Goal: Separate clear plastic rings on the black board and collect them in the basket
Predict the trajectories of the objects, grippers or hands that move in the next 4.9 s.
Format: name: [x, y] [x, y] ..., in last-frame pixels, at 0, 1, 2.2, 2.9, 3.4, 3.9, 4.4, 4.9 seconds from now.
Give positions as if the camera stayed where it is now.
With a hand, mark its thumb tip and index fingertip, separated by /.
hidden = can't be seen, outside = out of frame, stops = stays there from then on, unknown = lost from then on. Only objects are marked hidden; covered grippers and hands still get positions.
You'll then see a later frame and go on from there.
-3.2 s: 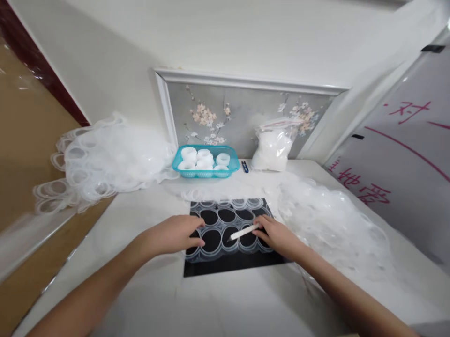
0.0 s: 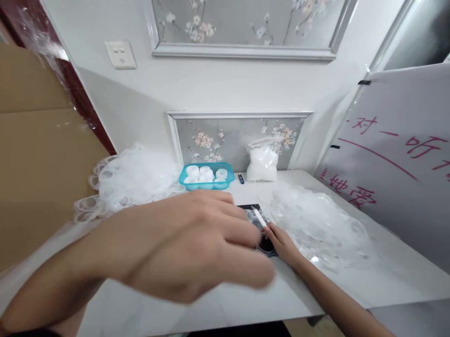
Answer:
white pen-like tool with black tip: hidden [257, 213] [253, 217] [249, 177] [251, 202] [211, 212] [207, 217] [209, 217]
clear plastic sheet of pre-cut rings: hidden [230, 242] [226, 236] [229, 232] [229, 240] stops
left hand: [217, 264]/[207, 263] [201, 217]/[199, 217] [197, 203]/[200, 189] [192, 203]/[196, 186] [195, 229]/[203, 218] [202, 256]/[206, 251] [203, 266]/[202, 244] [204, 265]/[203, 241]

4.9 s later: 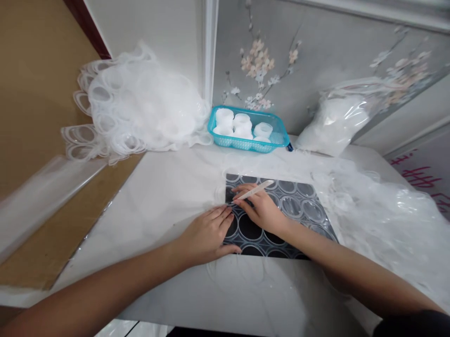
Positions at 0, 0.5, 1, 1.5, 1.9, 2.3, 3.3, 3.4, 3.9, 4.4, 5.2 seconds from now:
white pen-like tool with black tip: [253, 191] [276, 157] [267, 187] [258, 188] [253, 230] [287, 198] [327, 153] [315, 181] [304, 200] [276, 223] [323, 204]
left hand: [243, 253]/[235, 216] [241, 252]/[234, 216] [240, 245]/[233, 216] [241, 245]/[233, 217] [239, 246]/[234, 216] [248, 253]/[248, 218] [240, 253]/[243, 221] [242, 249]/[244, 219] [285, 248]/[271, 219] [281, 258]/[272, 219] [306, 248]/[291, 222]
right hand: [237, 203]/[233, 204] [256, 161]/[254, 166] [241, 192]/[235, 192] [235, 197]/[233, 200] [238, 202]/[230, 203] [263, 200]/[257, 201] [301, 166]/[287, 164] [299, 173]/[289, 173] [282, 204]/[274, 204] [277, 216]/[268, 215] [306, 206]/[297, 205]

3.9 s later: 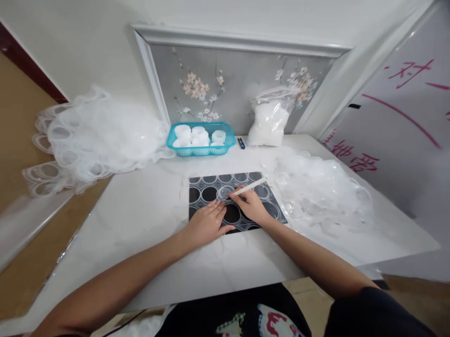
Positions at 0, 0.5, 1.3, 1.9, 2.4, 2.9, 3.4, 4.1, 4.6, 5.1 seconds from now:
white pen-like tool with black tip: [247, 187] [231, 211] [262, 187] [283, 158] [275, 188] [274, 176] [283, 192] [287, 193] stops
left hand: [236, 227]/[228, 208] [235, 236]/[229, 208] [252, 223]/[244, 207] [253, 221]/[241, 211] [272, 223]/[261, 205] [271, 225]/[261, 207] [268, 224]/[262, 206] stops
right hand: [231, 194]/[228, 196] [231, 204]/[225, 206] [250, 191]/[246, 193] [270, 168]/[263, 167] [266, 189]/[263, 194] [273, 178]/[266, 176] [270, 192]/[265, 196] stops

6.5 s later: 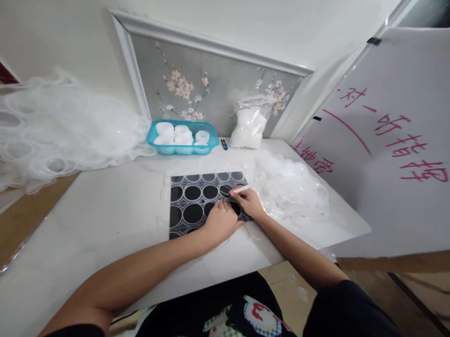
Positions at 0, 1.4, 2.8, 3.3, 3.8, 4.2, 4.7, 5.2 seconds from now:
white pen-like tool with black tip: [240, 189] [260, 154] [223, 188] [224, 187] [224, 186] [227, 185] stops
left hand: [242, 222]/[230, 206] [238, 219]/[227, 212] [212, 227]/[208, 212] [211, 227]/[208, 212] [211, 227]/[209, 212] [212, 225]/[209, 211] [215, 224]/[212, 211] [216, 224]/[212, 211]
right hand: [231, 192]/[229, 196] [247, 162]/[241, 163] [208, 197]/[206, 200] [210, 197]/[207, 199] stops

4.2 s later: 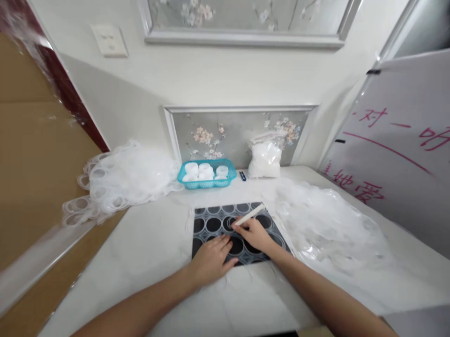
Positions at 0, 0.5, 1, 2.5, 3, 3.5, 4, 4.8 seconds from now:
white pen-like tool with black tip: [248, 216] [249, 217] [250, 218] [231, 218] [228, 237] [214, 213] [208, 222] [239, 177]
small bunch of clear plastic rings: [231, 224] [232, 224] [232, 225] [214, 227] [215, 228] [200, 229] [200, 231] [221, 186]
left hand: [236, 261]/[233, 244] [239, 259]/[235, 244] [240, 260]/[235, 244] [240, 265]/[221, 240] [235, 260]/[223, 246] [225, 259]/[212, 242] [219, 257]/[209, 244] [208, 238]/[208, 235]
right hand: [233, 226]/[233, 231] [235, 228]/[233, 231] [235, 228]/[232, 231] [217, 230]/[216, 233] [218, 240]/[213, 241] [201, 223]/[200, 227] [200, 232]/[200, 234] [219, 176]/[217, 182]

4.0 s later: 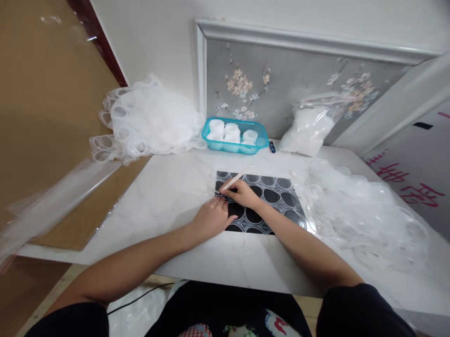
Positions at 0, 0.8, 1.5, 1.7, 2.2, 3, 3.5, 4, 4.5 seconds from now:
white pen-like tool with black tip: [231, 183] [283, 141] [418, 150] [425, 162] [414, 158] outside hidden hidden outside
small bunch of clear plastic rings: [221, 189] [257, 148] [317, 179] [310, 186] [304, 174] [337, 148] [360, 158] [351, 164] [346, 165]
left hand: [235, 216]/[226, 203] [232, 199]/[231, 196] [316, 164]/[273, 196] [312, 163]/[286, 192] [305, 145]/[297, 163] [326, 175]/[306, 198] [306, 191]/[295, 210] [311, 210]/[317, 205] [316, 216]/[336, 207]
right hand: [221, 190]/[219, 192] [260, 134]/[252, 142] [342, 164]/[333, 168] [328, 170]/[322, 174] [325, 173]/[318, 172] [448, 188]/[443, 186] unknown

